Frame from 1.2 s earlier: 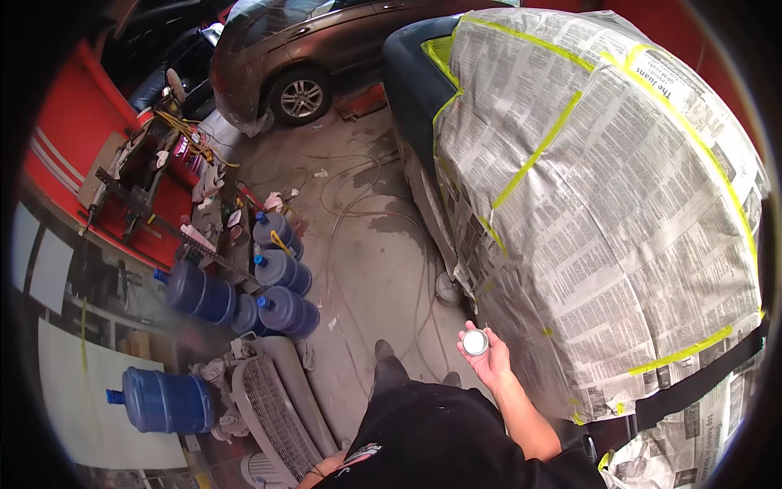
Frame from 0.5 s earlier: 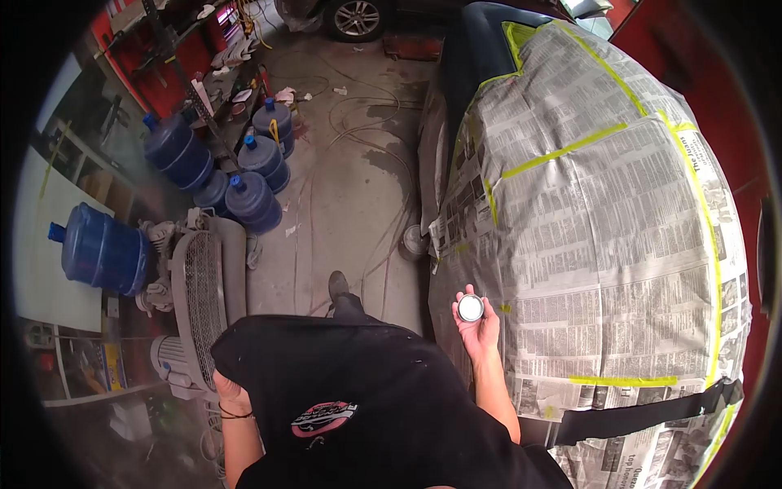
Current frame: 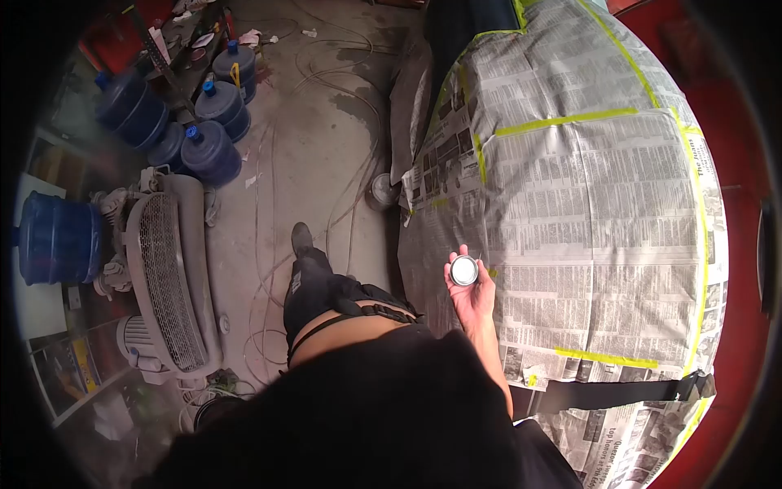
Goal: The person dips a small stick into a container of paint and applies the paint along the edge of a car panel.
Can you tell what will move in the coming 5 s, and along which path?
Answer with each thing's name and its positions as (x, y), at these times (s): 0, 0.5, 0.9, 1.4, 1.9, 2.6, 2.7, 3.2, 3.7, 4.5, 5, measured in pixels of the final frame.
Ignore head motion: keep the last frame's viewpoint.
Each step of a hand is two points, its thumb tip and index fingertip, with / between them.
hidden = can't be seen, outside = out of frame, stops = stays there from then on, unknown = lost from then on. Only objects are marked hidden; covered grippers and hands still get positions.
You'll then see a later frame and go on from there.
small round metal paint can: (463, 271) (453, 269) (454, 267) (451, 268) (441, 264) (427, 248) (418, 240) (369, 190) (325, 160) (311, 135) (354, 56)
left hand: outside (340, 482)/(443, 463) (472, 455)/(529, 432) (301, 463)/(333, 464) outside (256, 400)/(261, 401) (256, 385)/(262, 386) (194, 304)/(202, 309) (170, 271)/(180, 275) (212, 118)/(220, 103) (343, 55)/(365, 35)
right hand: (480, 260)/(466, 250) (468, 256)/(453, 245) (468, 255)/(455, 245) (466, 256)/(452, 247) (456, 255)/(439, 245) (444, 235)/(427, 227) (436, 226)/(419, 218) (388, 180)/(378, 175) (343, 148)/(332, 143) (329, 122)/(317, 118) (373, 62)/(358, 57)

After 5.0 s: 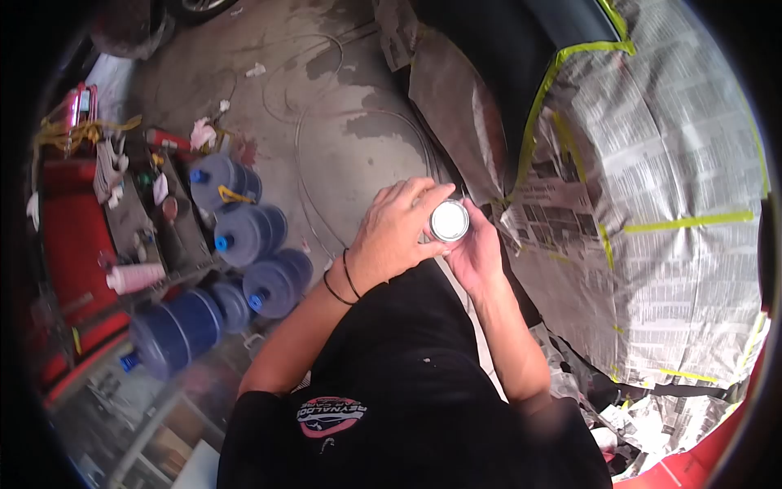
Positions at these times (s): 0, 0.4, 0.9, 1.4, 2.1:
small round metal paint can: (448, 222) (434, 119) (421, 38) (430, 42) (425, 56)
small thin stick: hidden hidden (458, 64) (475, 58) (437, 58)
left hand: (442, 247)/(450, 190) (424, 129)/(440, 94) (409, 51)/(435, 26) (422, 54)/(438, 30) (422, 64)/(432, 46)
right hand: (469, 201)/(438, 197) (455, 112)/(429, 104) (460, 67)/(453, 64) (474, 59)/(476, 60) (440, 62)/(443, 60)

